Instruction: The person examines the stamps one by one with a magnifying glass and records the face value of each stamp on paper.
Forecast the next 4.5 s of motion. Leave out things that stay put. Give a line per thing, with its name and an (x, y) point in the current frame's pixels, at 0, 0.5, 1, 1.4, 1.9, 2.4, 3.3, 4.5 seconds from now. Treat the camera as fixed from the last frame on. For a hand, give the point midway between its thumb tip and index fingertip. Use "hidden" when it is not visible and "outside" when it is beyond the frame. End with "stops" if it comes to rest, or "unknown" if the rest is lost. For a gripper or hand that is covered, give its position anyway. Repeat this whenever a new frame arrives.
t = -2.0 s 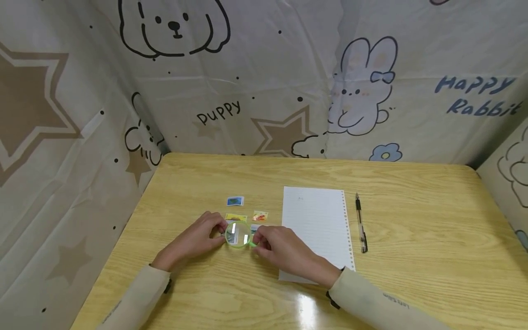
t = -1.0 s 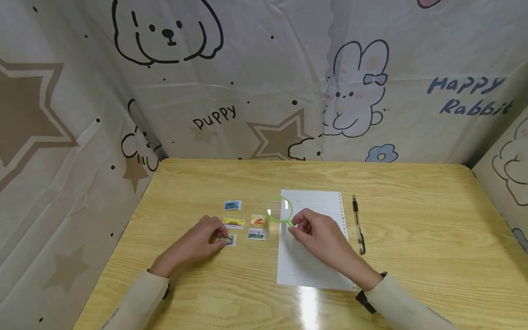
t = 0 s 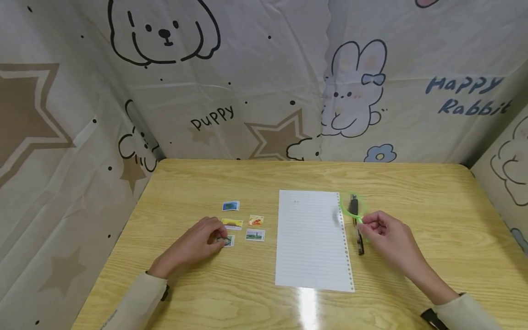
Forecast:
green magnifying glass: (353, 208) (375, 212) (386, 215) (387, 216) (388, 220) stops
left hand: (226, 239) (235, 237) (257, 235) (271, 235) (284, 238) stops
right hand: (357, 222) (375, 225) (385, 228) (386, 229) (388, 233) (387, 235) (387, 224) (349, 215)

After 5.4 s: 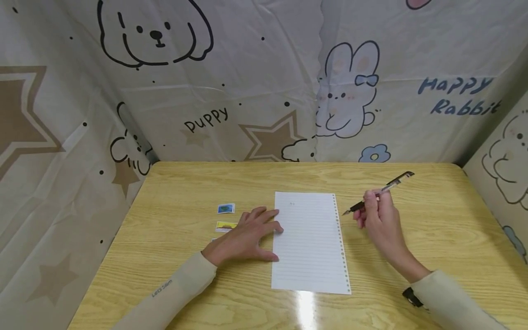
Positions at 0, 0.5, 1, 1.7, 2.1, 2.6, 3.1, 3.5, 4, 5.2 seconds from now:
black pen: (379, 193) (367, 194) (358, 185) (334, 190) (327, 192) (328, 192) (328, 192) (331, 192) (333, 191) (343, 198)
right hand: (360, 195) (344, 191) (332, 186) (312, 193) (307, 196) (308, 197) (309, 196) (311, 198) (312, 197) (330, 192)

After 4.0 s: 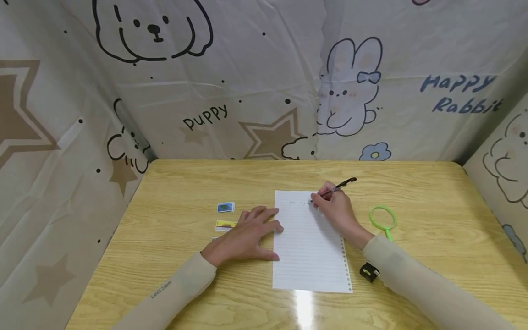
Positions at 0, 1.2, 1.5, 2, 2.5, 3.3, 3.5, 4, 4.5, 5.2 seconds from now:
black pen: (333, 190) (344, 197) (344, 198) (356, 204) (363, 213) (357, 222) (356, 222) (354, 222) stops
left hand: (279, 243) (280, 243) (279, 244) (279, 244) (279, 243) (278, 243) (278, 243) (278, 242) (278, 243) (276, 232)
right hand: (313, 196) (331, 190) (334, 190) (345, 198) (350, 212) (343, 228) (342, 230) (340, 233) (341, 233) (351, 224)

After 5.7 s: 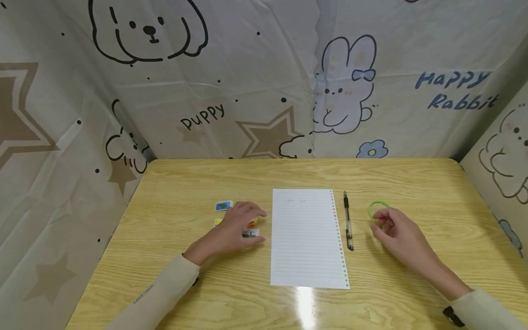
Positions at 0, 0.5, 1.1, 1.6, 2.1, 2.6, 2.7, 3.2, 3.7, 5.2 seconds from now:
green magnifying glass: (381, 214) (381, 214) (382, 215) (379, 216) (378, 216) (368, 206) (361, 203) (327, 199) (298, 203) (235, 221)
left hand: (265, 226) (258, 226) (246, 227) (234, 225) (228, 224) (228, 224) (228, 225) (227, 223) stops
right hand: (369, 220) (379, 222) (380, 229) (382, 229) (383, 229) (371, 221) (366, 219) (337, 215) (310, 218) (251, 231)

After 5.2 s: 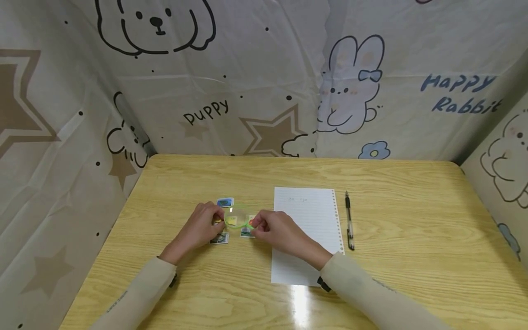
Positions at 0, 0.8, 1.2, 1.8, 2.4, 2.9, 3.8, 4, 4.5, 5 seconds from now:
green magnifying glass: (238, 218) (240, 216) (253, 209) (287, 198) (323, 196) (348, 198) (383, 210) (385, 211) stops
left hand: (225, 221) (227, 222) (227, 222) (227, 222) (227, 222) (227, 222) (227, 221) (227, 221) (237, 217) (261, 224)
right hand: (254, 229) (255, 228) (266, 222) (296, 214) (328, 213) (350, 215) (382, 224) (384, 225) (384, 228) (388, 218)

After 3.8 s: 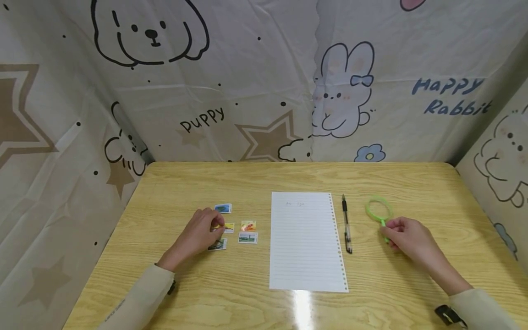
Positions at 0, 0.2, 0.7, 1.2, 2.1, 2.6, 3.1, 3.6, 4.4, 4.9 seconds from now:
black pen: (346, 224) (346, 224) (346, 224) (346, 224) (346, 224) (347, 223) (351, 219) (355, 193) (389, 187) (381, 190)
left hand: (224, 227) (225, 227) (234, 222) (258, 229) (277, 235) stops
right hand: (379, 227) (381, 228) (381, 230) (385, 220) (342, 214) (341, 212) (341, 212) (351, 195) (364, 188) (349, 188)

